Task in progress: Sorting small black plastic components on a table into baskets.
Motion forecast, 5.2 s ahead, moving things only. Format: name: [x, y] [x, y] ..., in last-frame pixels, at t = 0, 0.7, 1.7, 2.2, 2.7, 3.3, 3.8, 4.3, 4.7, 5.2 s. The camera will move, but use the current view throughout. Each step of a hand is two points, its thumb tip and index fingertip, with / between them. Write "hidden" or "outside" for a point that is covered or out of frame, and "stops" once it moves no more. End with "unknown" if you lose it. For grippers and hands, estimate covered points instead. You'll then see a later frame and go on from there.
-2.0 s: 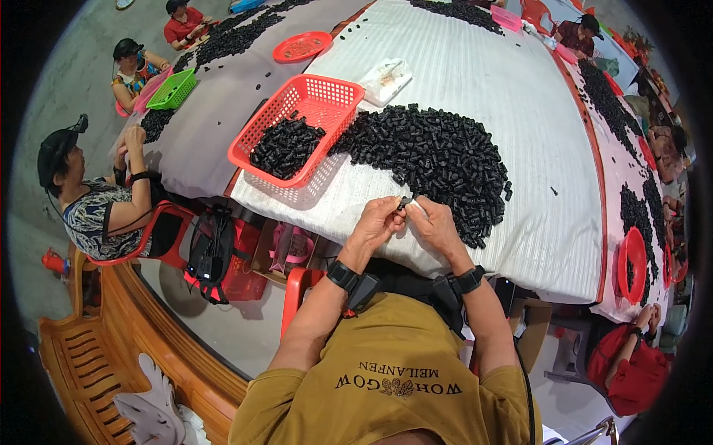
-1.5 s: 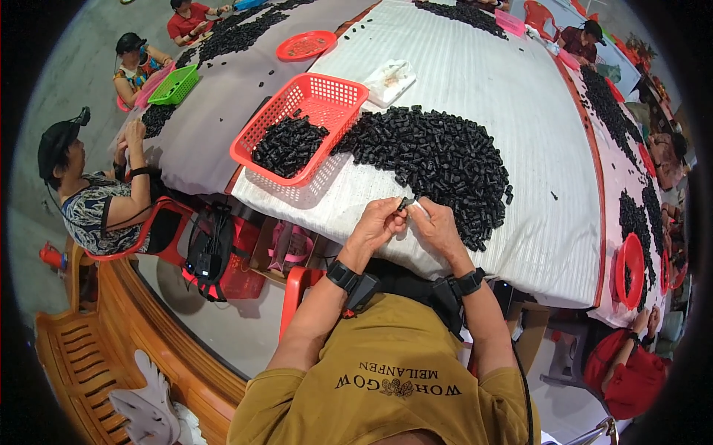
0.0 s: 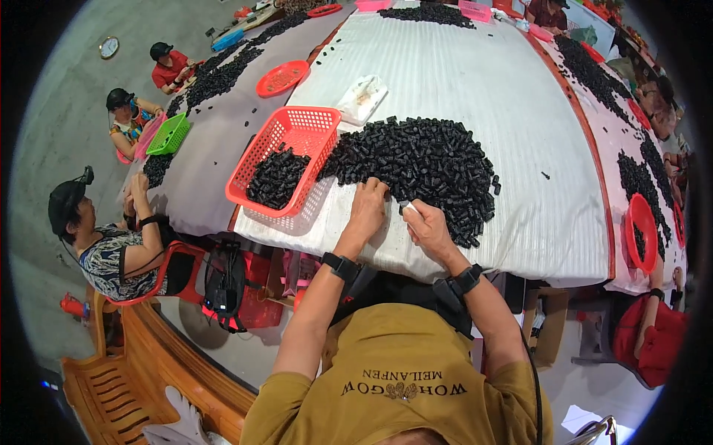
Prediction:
left hand: [381, 198]/[386, 189] [388, 206]/[398, 218] [390, 212]/[398, 220] [391, 212]/[397, 219] [388, 212]/[394, 217] [384, 210]/[392, 218] [388, 212]/[393, 221] [382, 210]/[391, 220] [381, 210]/[389, 220] [388, 210]/[393, 220]

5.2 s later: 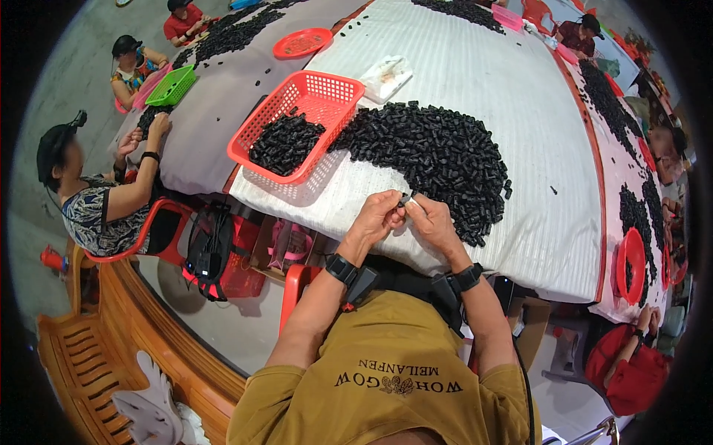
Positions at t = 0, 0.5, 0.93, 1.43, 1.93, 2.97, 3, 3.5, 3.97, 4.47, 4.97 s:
small white hand tool: [412, 202] [414, 202] [413, 203] [414, 203] [413, 202] [413, 203] [413, 203] [416, 201] [433, 203] [434, 200] [431, 197]
left hand: [399, 194]/[403, 205] [394, 191]/[400, 204] [395, 192]/[400, 203] [393, 191]/[400, 204] [394, 192]/[400, 203] [394, 191]/[400, 204] [394, 191]/[400, 203] [397, 192]/[401, 202] [272, 141]/[270, 139] [415, 197]/[406, 196] [399, 195]/[406, 205]
right hand: [410, 205]/[415, 212] [412, 203]/[415, 210] [409, 205]/[414, 212] [412, 203]/[416, 211] [411, 204]/[417, 212] [411, 203]/[416, 212] [410, 203]/[415, 212] [414, 202]/[416, 212] [433, 193]/[426, 207] [434, 193]/[428, 206] [423, 197]/[423, 207]

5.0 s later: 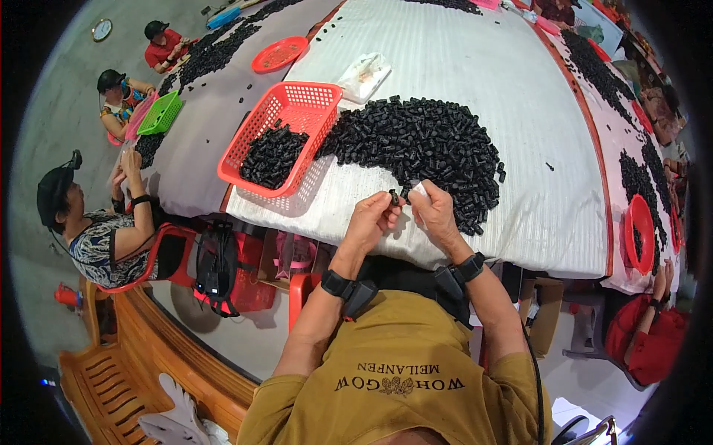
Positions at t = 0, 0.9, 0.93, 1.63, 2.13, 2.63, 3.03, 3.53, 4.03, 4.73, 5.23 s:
small white hand tool: [420, 191] [410, 196] [410, 196] [410, 196] [414, 193] [408, 197] [405, 200] stops
right hand: [411, 192]/[414, 202] [400, 205]/[407, 205] [400, 204]/[408, 205] [399, 205]/[407, 203] [402, 198]/[410, 201] [408, 198]/[412, 209] [402, 204]/[407, 207] stops

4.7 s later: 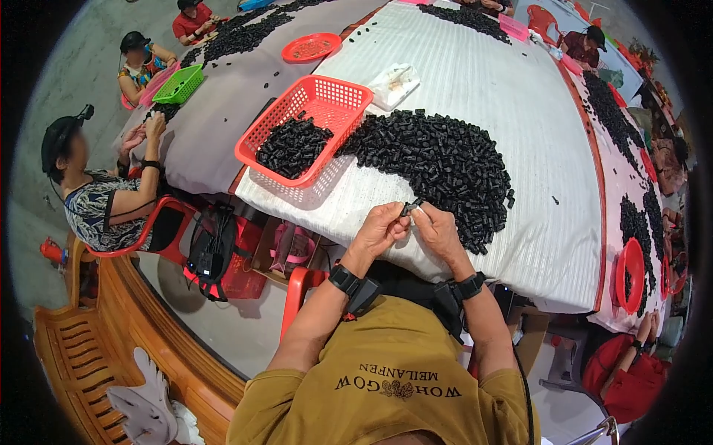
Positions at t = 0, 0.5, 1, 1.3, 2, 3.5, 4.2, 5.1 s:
small white hand tool: [417, 209] [416, 210] [417, 209] [417, 208] [419, 207] [417, 208] [423, 205] [431, 205]
small black plastic component: [405, 209] [407, 210] [405, 208] [405, 208] [406, 208] [407, 209] [402, 206] [390, 203]
left hand: [398, 203]/[405, 213] [400, 203]/[404, 214] [398, 201]/[405, 211] [398, 202]/[404, 211] [399, 202]/[406, 212] [400, 201]/[406, 212] [395, 200]/[405, 210] [385, 197]/[388, 206]

